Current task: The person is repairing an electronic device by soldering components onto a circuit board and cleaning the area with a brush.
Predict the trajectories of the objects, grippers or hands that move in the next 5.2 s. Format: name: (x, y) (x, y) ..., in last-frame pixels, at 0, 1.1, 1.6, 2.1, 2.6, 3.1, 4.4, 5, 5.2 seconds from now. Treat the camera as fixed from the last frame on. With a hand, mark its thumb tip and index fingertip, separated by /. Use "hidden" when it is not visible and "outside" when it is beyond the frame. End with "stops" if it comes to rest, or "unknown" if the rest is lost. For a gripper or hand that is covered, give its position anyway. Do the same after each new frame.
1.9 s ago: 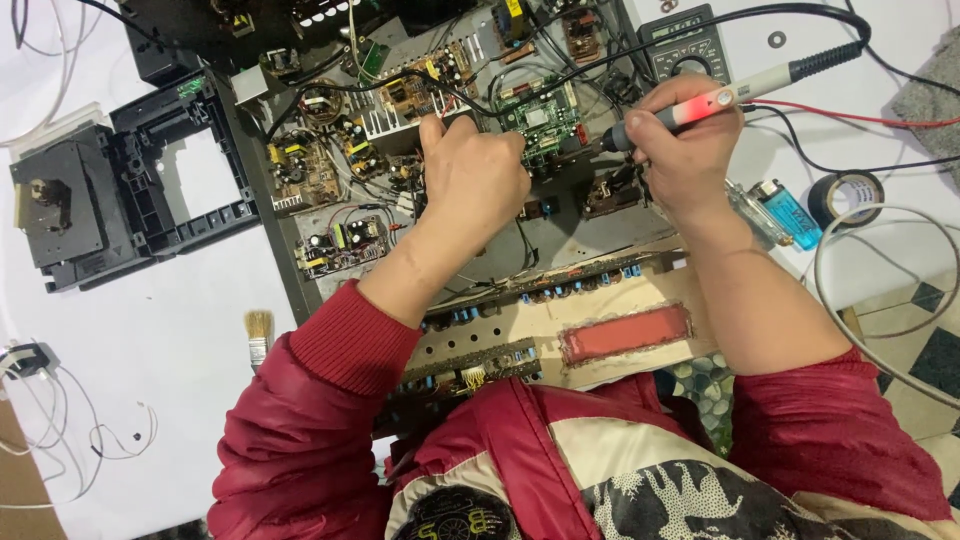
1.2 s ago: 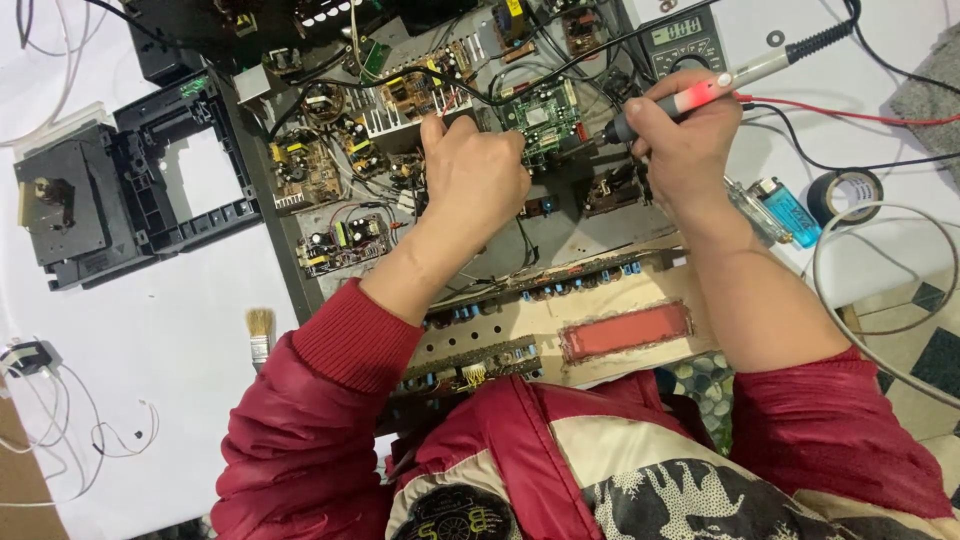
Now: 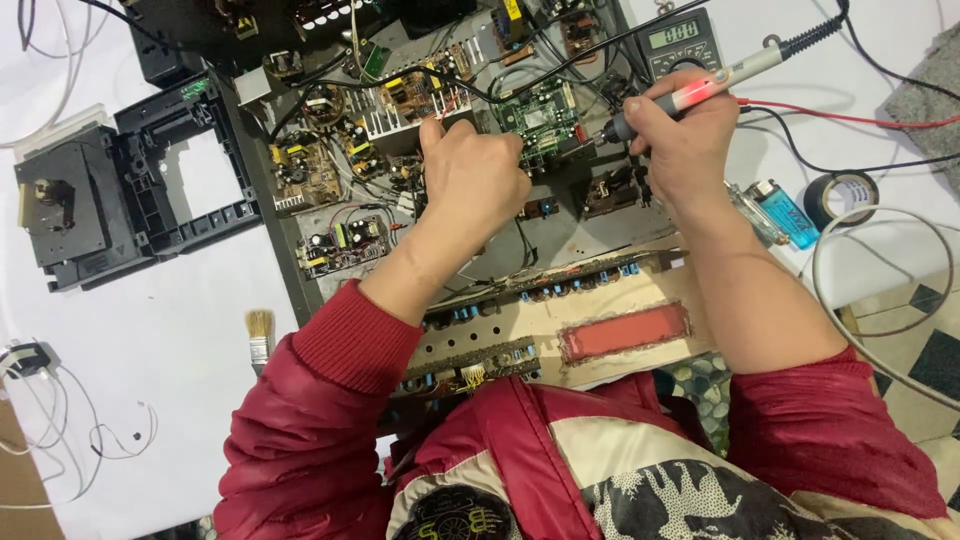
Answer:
soldering iron with red light: (699, 90) (731, 76) (709, 44) (710, 43) (714, 46) (693, 78) (667, 93) stops
left hand: (497, 171)/(498, 182) (502, 136)/(496, 171) (478, 130)/(487, 164) (490, 125)/(494, 149) (502, 136)/(499, 145) (503, 131)/(521, 126) (508, 114)/(516, 134) stops
right hand: (629, 98)/(645, 100) (663, 93)/(671, 96) (635, 63)/(653, 54) (643, 53)/(657, 51) (648, 56)/(655, 62) (624, 74)/(632, 78) (603, 89)/(617, 102) (605, 89)/(618, 98) (605, 89)/(620, 91)

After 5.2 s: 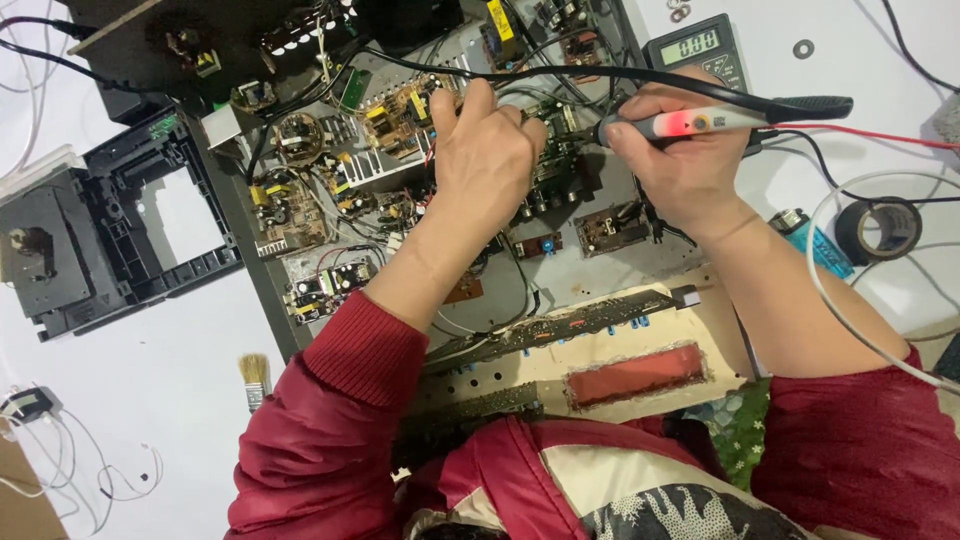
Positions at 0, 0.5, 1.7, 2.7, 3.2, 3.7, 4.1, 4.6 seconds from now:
soldering iron with red light: (679, 123) (680, 123) (689, 116) (672, 135) (649, 138) (633, 147) stops
left hand: (501, 140)/(512, 167) (496, 153)/(508, 163) (460, 155)/(478, 165) (390, 128)/(431, 151) (384, 111)/(427, 152) (390, 105)/(427, 152) (391, 111)/(427, 142) (398, 111)/(431, 142)
right hand: (610, 120)/(627, 122) (609, 118)/(624, 127) (619, 115)/(623, 104) (603, 138)/(613, 129) (587, 143)/(598, 129) (577, 155)/(580, 140) stops

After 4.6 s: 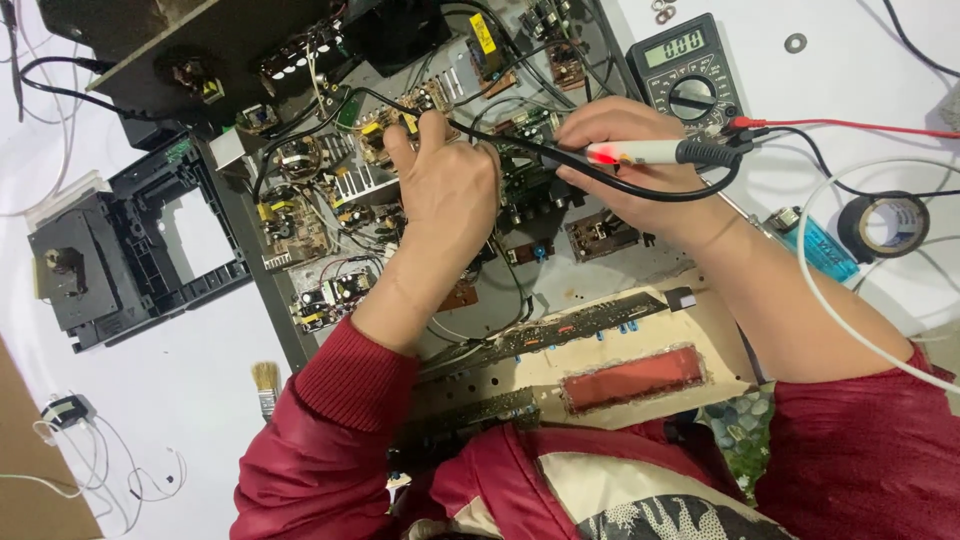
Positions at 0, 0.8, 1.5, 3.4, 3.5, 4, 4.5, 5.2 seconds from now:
soldering iron with red light: (612, 153) (612, 154) (616, 153) (615, 158) (610, 169) (598, 193) (599, 193) (577, 209)
left hand: (387, 128)/(419, 157) (392, 126)/(420, 161) (470, 149)/(474, 178) (403, 272)/(403, 288) (417, 261)/(413, 281) (379, 255)/(395, 278) (396, 250)/(390, 282) (423, 249)/(429, 264)
right hand: (558, 164)/(559, 149) (558, 166)/(558, 149) (560, 161)/(562, 151) (559, 178)/(571, 161) (547, 184)/(560, 172) (537, 208)/(550, 194) (538, 208)/(552, 195) (519, 218)/(529, 208)

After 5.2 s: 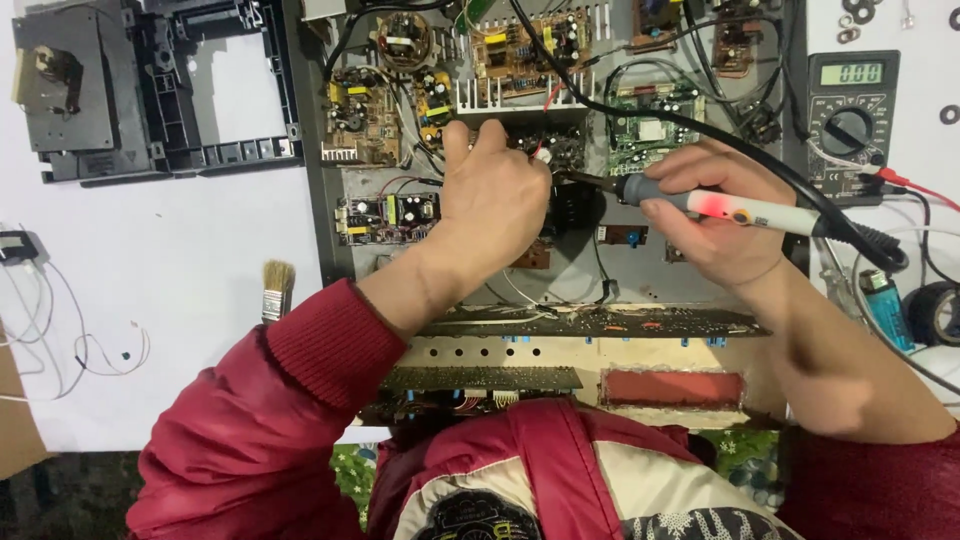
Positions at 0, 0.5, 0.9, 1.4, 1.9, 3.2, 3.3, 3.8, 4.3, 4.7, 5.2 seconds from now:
left hand: (502, 193)/(506, 211) (507, 189)/(504, 219) (504, 191)/(506, 221) (521, 186)/(516, 194) stops

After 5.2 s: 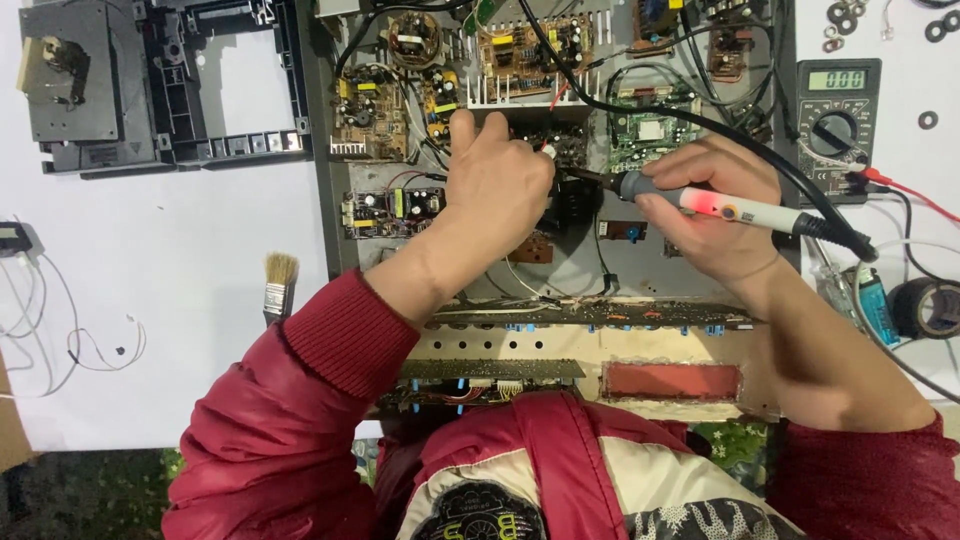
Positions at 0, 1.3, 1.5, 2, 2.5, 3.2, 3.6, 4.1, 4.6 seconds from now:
left hand: (527, 179)/(523, 188) (532, 178)/(527, 187) (532, 178)/(527, 186) (534, 177)/(528, 184) (529, 175)/(523, 187) (518, 178)/(507, 206) (531, 178)/(525, 191) stops

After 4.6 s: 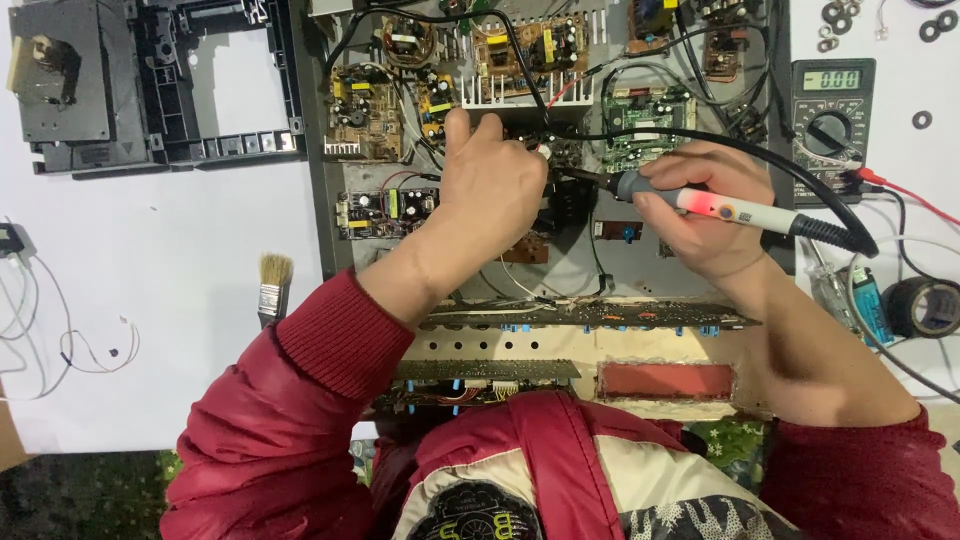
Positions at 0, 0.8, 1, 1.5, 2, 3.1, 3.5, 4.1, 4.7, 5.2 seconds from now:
soldering iron with red light: (701, 202) (702, 203) (699, 203) (699, 204) (699, 208) (743, 196) (696, 208) (671, 203) (659, 202) (765, 169)
metal tweezers: hidden hidden hidden hidden hidden (408, 105) (412, 114) (412, 112) (410, 115) (414, 178)
left hand: (520, 181)/(519, 189) (519, 181)/(517, 188) (519, 181)/(518, 188) (517, 180)/(516, 188) (518, 181)/(517, 189) (477, 168)/(471, 211) (480, 178)/(474, 211) (486, 189)/(485, 204) (494, 192)/(488, 199) (400, 164)/(380, 219)
right hand: (632, 186)/(657, 183) (632, 187)/(658, 182) (630, 187)/(654, 183) (630, 188)/(654, 182) (625, 191)/(650, 188) (665, 181)/(685, 181) (621, 200)/(643, 191) (597, 200)/(612, 190) (585, 198)/(602, 186) (678, 194)/(697, 179)

